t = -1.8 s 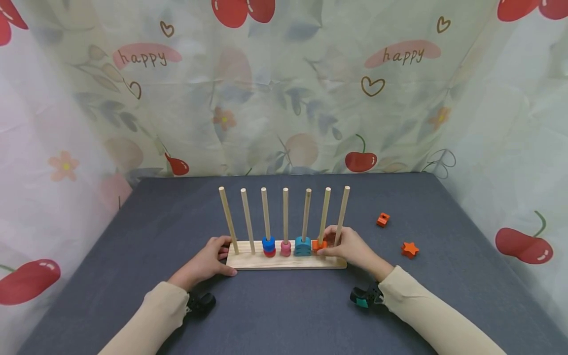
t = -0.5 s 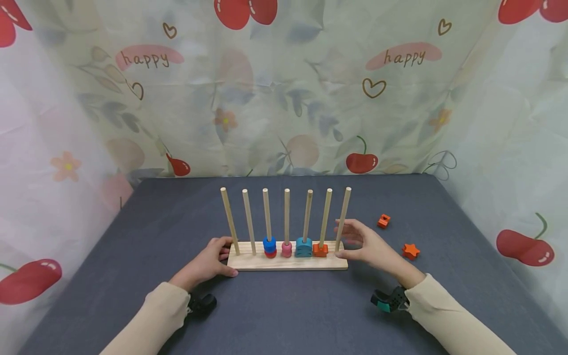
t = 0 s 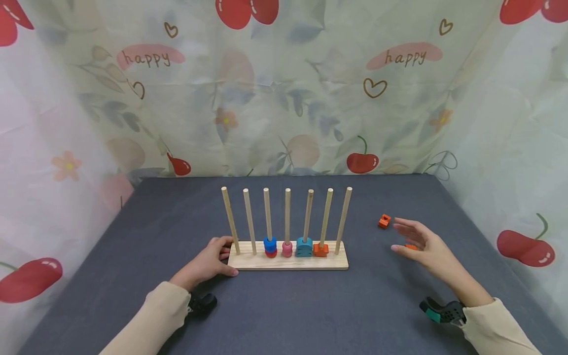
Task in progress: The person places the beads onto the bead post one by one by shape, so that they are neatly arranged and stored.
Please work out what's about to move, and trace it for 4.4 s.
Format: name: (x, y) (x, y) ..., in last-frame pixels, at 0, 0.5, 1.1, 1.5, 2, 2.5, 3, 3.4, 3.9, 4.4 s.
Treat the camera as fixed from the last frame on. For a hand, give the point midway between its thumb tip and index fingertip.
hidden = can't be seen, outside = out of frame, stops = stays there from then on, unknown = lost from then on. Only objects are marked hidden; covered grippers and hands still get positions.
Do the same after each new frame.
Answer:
orange star bead: (411, 248) (411, 248) (411, 249) (405, 239) (386, 231) (374, 205) (357, 175) (336, 176) (330, 188) (328, 205)
right hand: (388, 231) (406, 240) (404, 246) (398, 236) (374, 228) (366, 203) (350, 175) (329, 176) (323, 189) (323, 204)

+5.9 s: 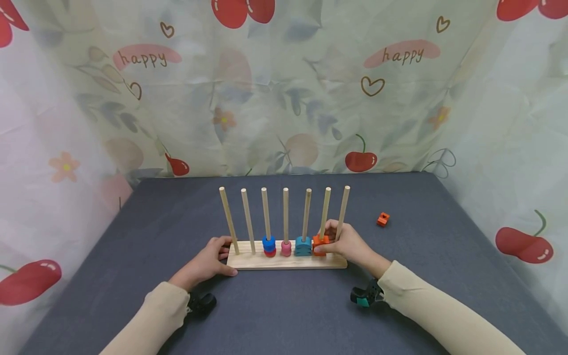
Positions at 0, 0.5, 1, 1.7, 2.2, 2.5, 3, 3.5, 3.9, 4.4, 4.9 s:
orange star bead: (383, 219) (383, 219) (383, 219) (383, 219) (382, 216) (370, 210) (362, 194) (362, 170) (347, 174) (331, 181) (327, 190)
right hand: (317, 242) (319, 235) (351, 217) (374, 212) (371, 214) (360, 208) (351, 194) (352, 170) (340, 170) (327, 182) (324, 191)

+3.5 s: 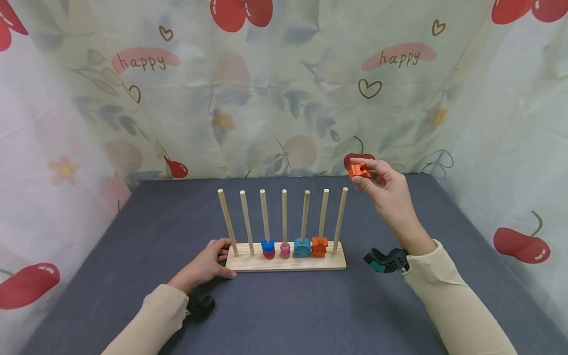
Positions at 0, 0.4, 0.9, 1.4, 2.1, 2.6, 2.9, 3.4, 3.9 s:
orange star bead: (359, 172) (344, 174) (329, 182) (325, 191) (323, 215) (321, 231) (320, 235) stops
right hand: (350, 171) (338, 172) (325, 183) (322, 193) (319, 215) (318, 230) stops

